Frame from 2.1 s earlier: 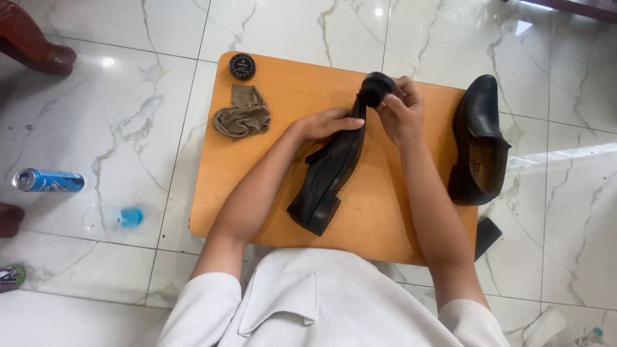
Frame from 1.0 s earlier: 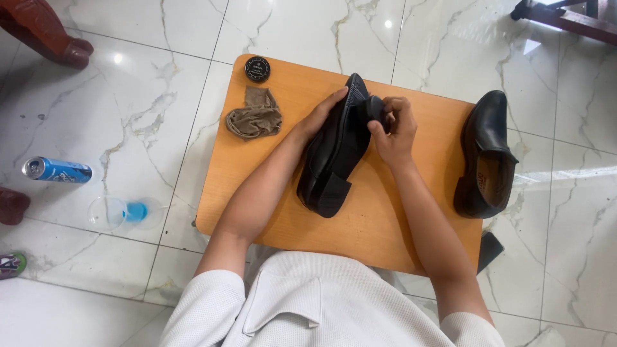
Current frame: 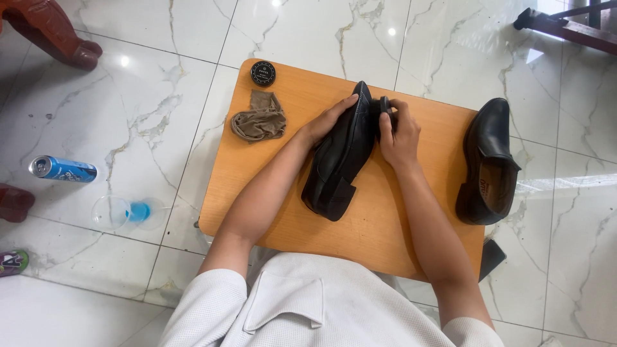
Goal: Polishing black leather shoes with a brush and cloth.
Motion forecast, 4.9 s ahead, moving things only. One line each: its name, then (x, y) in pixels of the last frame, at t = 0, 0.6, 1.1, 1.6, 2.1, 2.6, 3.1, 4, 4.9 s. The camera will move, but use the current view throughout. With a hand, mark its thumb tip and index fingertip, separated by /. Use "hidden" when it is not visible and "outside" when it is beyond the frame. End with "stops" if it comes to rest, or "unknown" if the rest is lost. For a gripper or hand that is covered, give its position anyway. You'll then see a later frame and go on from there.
right hand: (384, 116)/(387, 104) (385, 111)/(388, 101) (380, 118)/(384, 101) (374, 132)/(378, 109) (379, 131)/(388, 113) (382, 113)/(392, 104) (378, 125)/(384, 106) stops

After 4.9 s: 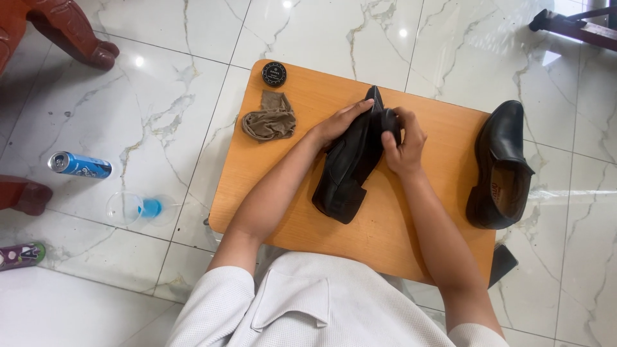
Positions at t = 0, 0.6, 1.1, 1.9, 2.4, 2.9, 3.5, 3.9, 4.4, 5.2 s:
black leather loafer: (351, 157) (350, 157) (351, 158) (352, 159) (350, 156) (350, 157) (350, 157) (351, 158) (350, 157) (348, 142)
black oval shoe brush: (389, 123) (388, 123) (390, 115) (393, 108) (389, 112) (390, 116) (388, 116) (395, 105) (393, 103) (367, 142)
left hand: (376, 103)/(381, 101) (376, 100)/(383, 101) (378, 100)/(384, 101) (379, 101)/(388, 102) (376, 99)/(384, 100) (385, 97)/(381, 99) (382, 96)/(381, 100) (379, 100)/(384, 100) (382, 99)/(386, 102) (359, 80)/(363, 78)
right hand: (386, 130)/(391, 110) (389, 132)/(392, 111) (389, 125)/(395, 105) (392, 115)/(401, 101) (388, 123)/(395, 99) (389, 128)/(395, 102) (388, 128)/(394, 102) (391, 111)/(401, 98) (392, 111)/(399, 94) (359, 161)/(368, 122)

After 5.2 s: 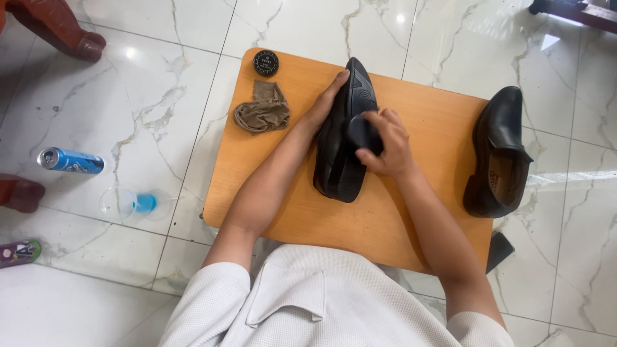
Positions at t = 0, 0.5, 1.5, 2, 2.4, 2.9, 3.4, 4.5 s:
black leather loafer: (343, 133) (340, 141) (348, 136) (348, 139) (347, 137) (347, 135) (348, 133) (362, 138)
black oval shoe brush: (362, 133) (366, 120) (340, 174) (323, 199) (328, 190) (329, 190) (340, 178) (390, 123)
left hand: (353, 68)/(358, 66) (365, 86)/(374, 81) (371, 110)/(375, 79) (371, 110)/(373, 79) (372, 109)/(375, 79) (369, 108)/(372, 76) (367, 93)/(371, 72) (370, 103)/(373, 79)
right hand: (354, 152)/(364, 112) (369, 131)/(368, 96) (321, 179)/(338, 170) (301, 220)/(317, 202) (311, 205)/(325, 186) (313, 204)/(324, 186) (314, 192)/(335, 178) (403, 106)/(393, 115)

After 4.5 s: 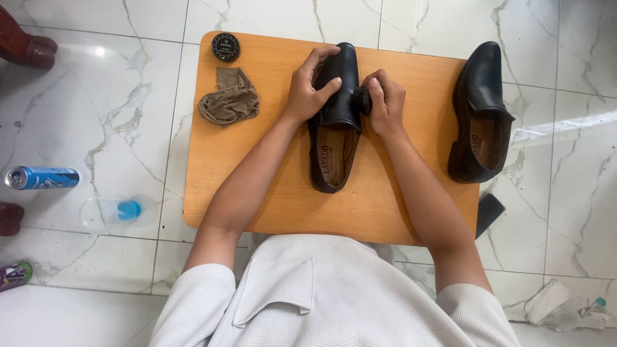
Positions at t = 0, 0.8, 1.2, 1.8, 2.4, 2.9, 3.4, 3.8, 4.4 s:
black leather loafer: (335, 118) (329, 116) (329, 116) (329, 116) (329, 116) (330, 117) (333, 118) (325, 111) (325, 124)
black oval shoe brush: (363, 98) (364, 91) (363, 90) (363, 89) (367, 89) (365, 93) (364, 92) (351, 83) (353, 85)
left hand: (340, 79)/(339, 52) (256, 96)/(254, 89) (259, 97)/(254, 88) (259, 100)/(253, 91) (261, 98)/(257, 94) (325, 87)/(305, 90) (325, 76)/(325, 73) (307, 74)/(319, 56) (321, 80)/(333, 54)
right hand: (374, 78)/(365, 90) (365, 75)/(371, 88) (366, 74)/(371, 87) (366, 74)/(372, 89) (367, 74)/(376, 72) (365, 79)/(382, 91) (378, 88)/(378, 87) (354, 93)/(359, 67) (351, 108)/(359, 68)

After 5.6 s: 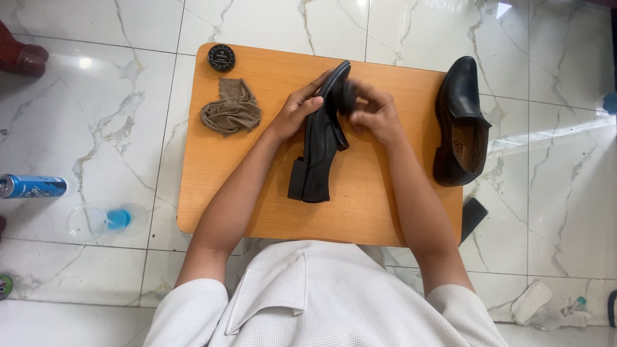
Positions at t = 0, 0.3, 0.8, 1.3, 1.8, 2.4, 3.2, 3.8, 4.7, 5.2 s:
black leather loafer: (319, 135) (319, 134) (315, 139) (313, 136) (307, 135) (306, 134) (302, 137) (304, 146) stops
black oval shoe brush: (345, 96) (344, 99) (349, 106) (341, 116) (340, 123) (347, 97) (342, 101) (339, 117) (345, 106) (347, 104)
left hand: (323, 95)/(332, 69) (321, 96)/(331, 67) (331, 102)/(334, 75) (328, 101)/(324, 70) (324, 98)/(324, 69) (321, 96)/(324, 71) (316, 93)/(324, 71) (321, 104)/(337, 83) stops
right hand: (344, 119)/(349, 83) (349, 112)/(350, 80) (359, 106)/(353, 85) (351, 115)/(340, 104) (343, 118)/(339, 97) (354, 95)/(355, 83) (352, 94)/(353, 84) (353, 117)/(351, 93) (364, 104)/(357, 94) (367, 102)/(361, 94)

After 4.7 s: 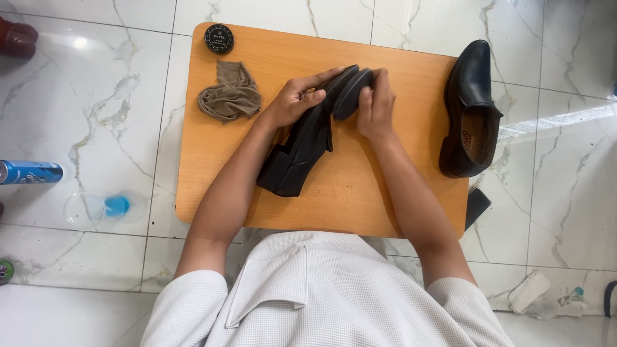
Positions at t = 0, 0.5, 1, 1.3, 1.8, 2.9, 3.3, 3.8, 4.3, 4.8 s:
black oval shoe brush: (350, 93) (352, 91) (353, 89) (359, 82) (359, 79) (358, 81) (361, 76) (351, 90) (350, 89) (356, 81)
right hand: (370, 91)/(363, 80) (373, 89)/(367, 80) (371, 82)/(370, 80) (375, 74)/(373, 82) (377, 73)/(369, 60) (374, 77)/(368, 61) (379, 70)/(373, 56) (368, 85)/(363, 66) (366, 83)/(360, 64) (368, 72)/(378, 63)

